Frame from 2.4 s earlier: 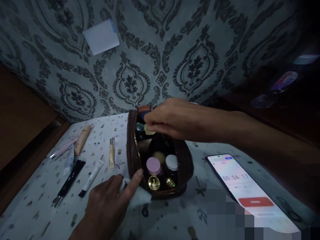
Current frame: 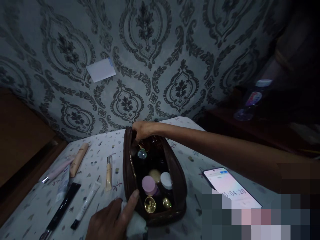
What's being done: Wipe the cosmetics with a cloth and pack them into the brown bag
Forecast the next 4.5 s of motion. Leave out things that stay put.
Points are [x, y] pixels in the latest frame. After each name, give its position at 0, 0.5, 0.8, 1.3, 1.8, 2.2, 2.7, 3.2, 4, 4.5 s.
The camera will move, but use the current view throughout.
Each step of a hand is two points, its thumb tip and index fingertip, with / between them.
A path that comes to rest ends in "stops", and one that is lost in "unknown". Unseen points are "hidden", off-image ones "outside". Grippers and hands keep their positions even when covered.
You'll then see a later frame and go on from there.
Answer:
white wiping cloth: [135, 224] [135, 224] [135, 225] [135, 224] [136, 222] [135, 223] [135, 226] [135, 226] [124, 221] [86, 217]
left hand: [114, 213]/[136, 194] [112, 219]/[135, 192] [111, 221]/[135, 191] [113, 221]/[136, 193] [115, 225]/[137, 192] [114, 226]/[135, 190] [115, 223]/[136, 194] [116, 223]/[136, 193] [110, 221]/[114, 196] [82, 212]/[82, 202]
right hand: [135, 147]/[136, 141] [133, 156]/[129, 144] [132, 155]/[129, 146] [134, 137]/[134, 132] [134, 134]/[138, 131] [137, 135]/[139, 132] [143, 159]/[136, 160] [143, 162]/[140, 163] [145, 162]/[139, 154] [127, 170]/[122, 160]

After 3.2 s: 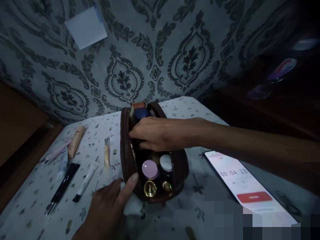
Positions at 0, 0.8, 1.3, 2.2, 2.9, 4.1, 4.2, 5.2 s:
slim white tube with black cap: [86, 181] [86, 181] [86, 185] [86, 219] [96, 230] [75, 233] [78, 222] [75, 225]
white wiping cloth: [133, 204] [121, 200] [87, 192] [86, 204] [101, 221] [74, 231] [78, 225] outside
left hand: [114, 200]/[133, 175] [107, 200]/[109, 178] [83, 189]/[82, 180] [75, 211]/[77, 218] [93, 227]/[96, 219] [49, 200]/[66, 203] [52, 194]/[68, 199] [66, 219]/[72, 186]
right hand: [141, 144]/[137, 146] [144, 144]/[137, 136] [115, 157]/[111, 143] [84, 214]/[100, 199] outside outside outside outside

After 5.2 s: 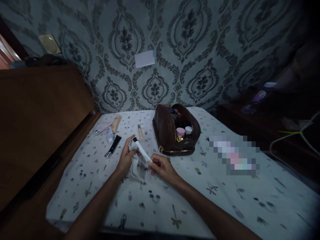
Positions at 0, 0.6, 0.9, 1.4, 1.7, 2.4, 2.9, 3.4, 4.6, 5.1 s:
slim white tube with black cap: [143, 152] [142, 155] [144, 156] [142, 154] [143, 154] [187, 123] [184, 120] [179, 121] hidden hidden
white wiping cloth: [137, 163] [130, 164] [131, 164] [132, 167] [129, 170] [135, 164] [136, 164] [138, 166] [137, 168] [136, 169]
left hand: [137, 150]/[136, 138] [132, 142]/[134, 140] [135, 145]/[136, 146] [135, 145]/[133, 150] [133, 143]/[131, 150] [136, 143]/[137, 145] [140, 145]/[139, 147] [143, 146]/[143, 148] [145, 150]/[144, 152] [141, 148]/[142, 151]
right hand: [146, 161]/[151, 166] [147, 164]/[149, 167] [150, 157]/[151, 159] [152, 161]/[150, 162] [152, 159]/[150, 157] [206, 123]/[197, 131] [186, 115]/[190, 123] [181, 118]/[182, 123] [179, 123]/[179, 129] [172, 141]/[167, 145]

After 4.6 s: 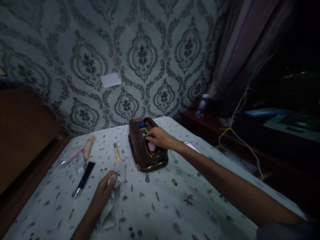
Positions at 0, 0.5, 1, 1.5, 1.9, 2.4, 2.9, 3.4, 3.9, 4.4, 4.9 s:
slim beige tube with silver cap: [117, 153] [117, 153] [116, 151] [127, 177] [126, 177] [130, 197] [129, 192] [128, 183] [127, 182] [124, 170] [117, 195]
white wiping cloth: [110, 203] [110, 203] [113, 163] [129, 191] [136, 196] [118, 202] [125, 209] [135, 201] [137, 208] [139, 213] [111, 203]
left hand: [117, 176]/[119, 177] [114, 174]/[116, 177] [119, 156]/[115, 152] [132, 192]/[127, 180] [134, 195]/[134, 181] [115, 171]/[112, 187] [120, 170]/[117, 182] [126, 172]/[127, 175] [128, 169]/[128, 173] [135, 182]/[133, 182] [114, 206]/[111, 199]
right hand: [147, 138]/[148, 143] [140, 161]/[137, 165] [130, 189]/[127, 193] [131, 181]/[125, 180] [131, 186]/[128, 183] [128, 199]/[123, 198] [131, 194]/[126, 190] [134, 191]/[130, 193] [135, 195]/[129, 190] [139, 187]/[137, 182] [135, 195]/[131, 189]

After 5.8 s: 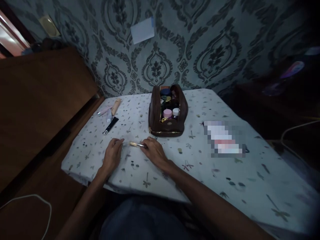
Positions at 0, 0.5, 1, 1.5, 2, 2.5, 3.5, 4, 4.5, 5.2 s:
slim beige tube with silver cap: [134, 144] [132, 144] [132, 145] [130, 144] [132, 146] [133, 146] [134, 144] [135, 143] [134, 138] [141, 136]
white wiping cloth: [124, 143] [136, 149] [122, 144] [136, 148] [123, 144] [128, 146] [126, 141] [132, 145] [136, 145] [129, 146]
left hand: [122, 145]/[126, 140] [132, 148]/[136, 143] [119, 143]/[122, 140] [130, 150]/[136, 144] [119, 145]/[123, 140] [123, 147]/[128, 139] [121, 142]/[124, 138] [126, 146]/[131, 137] [131, 147]/[135, 139] [135, 134]/[136, 131]
right hand: [142, 148]/[140, 146] [142, 149]/[142, 148] [141, 149]/[140, 148] [142, 150]/[140, 149] [140, 149]/[139, 148] [140, 147]/[139, 147] [140, 150]/[139, 148] [141, 146]/[140, 148] [141, 147]/[140, 146] [148, 135]/[143, 134]

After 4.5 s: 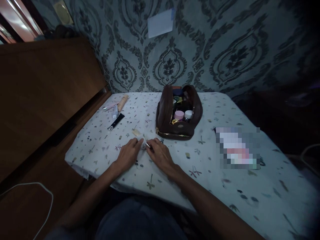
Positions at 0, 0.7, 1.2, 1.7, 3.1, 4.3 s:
slim beige tube with silver cap: [141, 137] [149, 136] [156, 121] [187, 133] [187, 97] hidden
white wiping cloth: [142, 144] [135, 145] [149, 137] [172, 141] [173, 132] hidden
left hand: [137, 146]/[142, 139] [142, 133]/[143, 130] [156, 119]/[156, 124] [182, 145]/[174, 149] [165, 126]/[179, 123] [172, 137]/[174, 131]
right hand: [148, 147]/[146, 145] [158, 136]/[152, 135] [172, 134]/[167, 130] [191, 121]/[188, 121] [190, 92]/[188, 97] [180, 88]/[176, 90]

